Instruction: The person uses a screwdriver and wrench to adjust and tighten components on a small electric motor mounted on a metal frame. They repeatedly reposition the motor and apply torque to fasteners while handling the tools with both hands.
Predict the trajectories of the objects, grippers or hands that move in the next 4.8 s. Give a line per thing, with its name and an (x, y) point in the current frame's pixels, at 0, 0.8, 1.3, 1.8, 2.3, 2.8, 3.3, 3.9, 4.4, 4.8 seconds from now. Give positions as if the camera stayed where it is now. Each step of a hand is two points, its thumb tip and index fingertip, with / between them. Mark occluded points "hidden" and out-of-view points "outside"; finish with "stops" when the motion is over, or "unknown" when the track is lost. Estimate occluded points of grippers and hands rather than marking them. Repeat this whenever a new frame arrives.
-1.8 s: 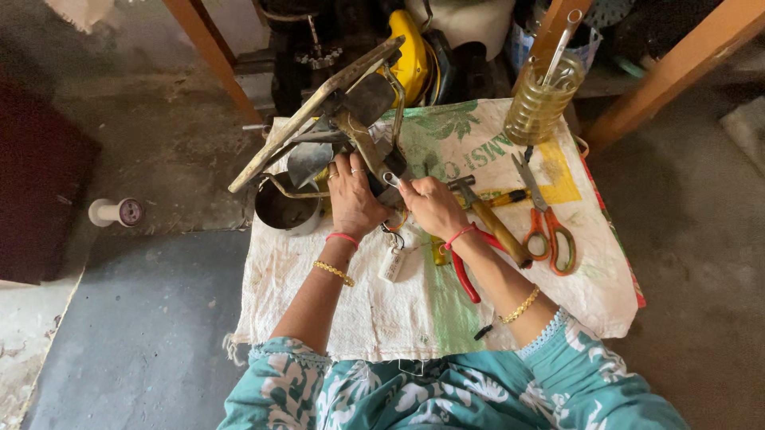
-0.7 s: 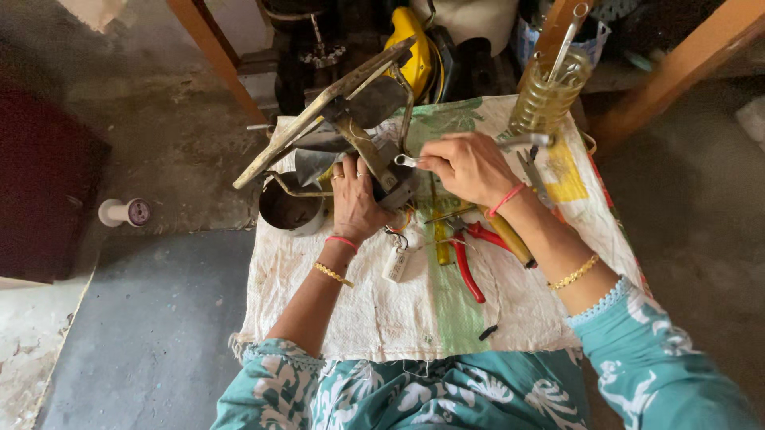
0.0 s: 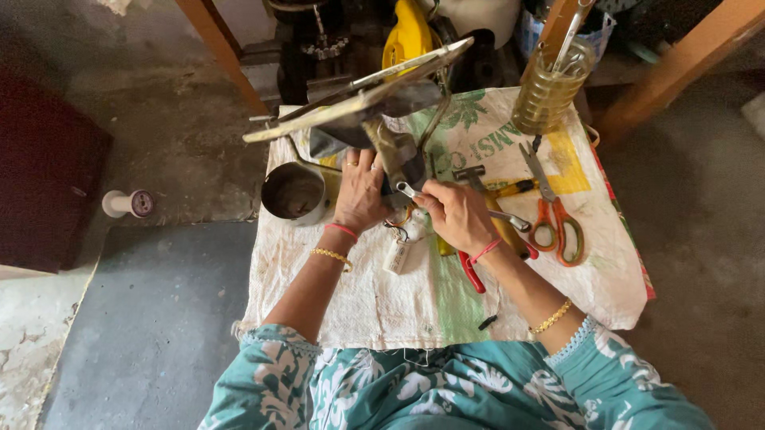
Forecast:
electric fan motor on metal frame: (375, 129) (418, 112) (419, 106) (416, 104) (417, 105) (416, 105) (416, 104) (416, 105) (418, 107) (410, 105)
silver ring wrench with socket end: (461, 208) (478, 189) (482, 108) (502, 142) (472, 192) (487, 140) (492, 166) (475, 196) (482, 114) (531, 196)
left hand: (399, 202)/(387, 151) (402, 189)/(407, 125) (401, 186)/(406, 123) (405, 188)/(407, 125) (404, 185)/(410, 124) (405, 182)/(412, 123) (404, 185)/(411, 124) (404, 185)/(411, 123) (404, 188)/(409, 124) (403, 191)/(404, 127)
right hand: (418, 198)/(427, 199) (435, 161)/(445, 174) (438, 152)/(446, 150) (450, 142)/(451, 137) (437, 164)/(441, 172) (439, 150)/(442, 154) (442, 153)/(446, 152) (433, 162)/(440, 170) (440, 152)/(440, 159) (485, 169)/(490, 163)

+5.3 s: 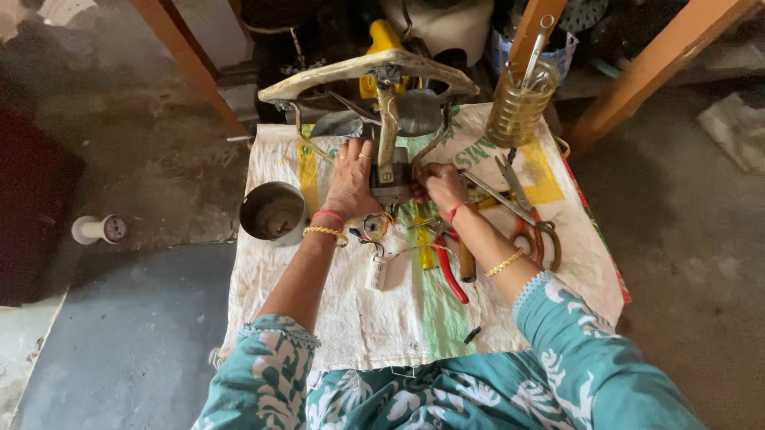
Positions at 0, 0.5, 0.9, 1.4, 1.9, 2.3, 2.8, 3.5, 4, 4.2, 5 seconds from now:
left hand: (382, 207)/(372, 142) (382, 205)/(372, 146) (382, 203)/(374, 144) (383, 206)/(380, 140) (399, 188)/(390, 162) (397, 183)/(401, 166) (398, 182)/(391, 167) (395, 182)/(399, 163) (400, 183)/(393, 169) stops

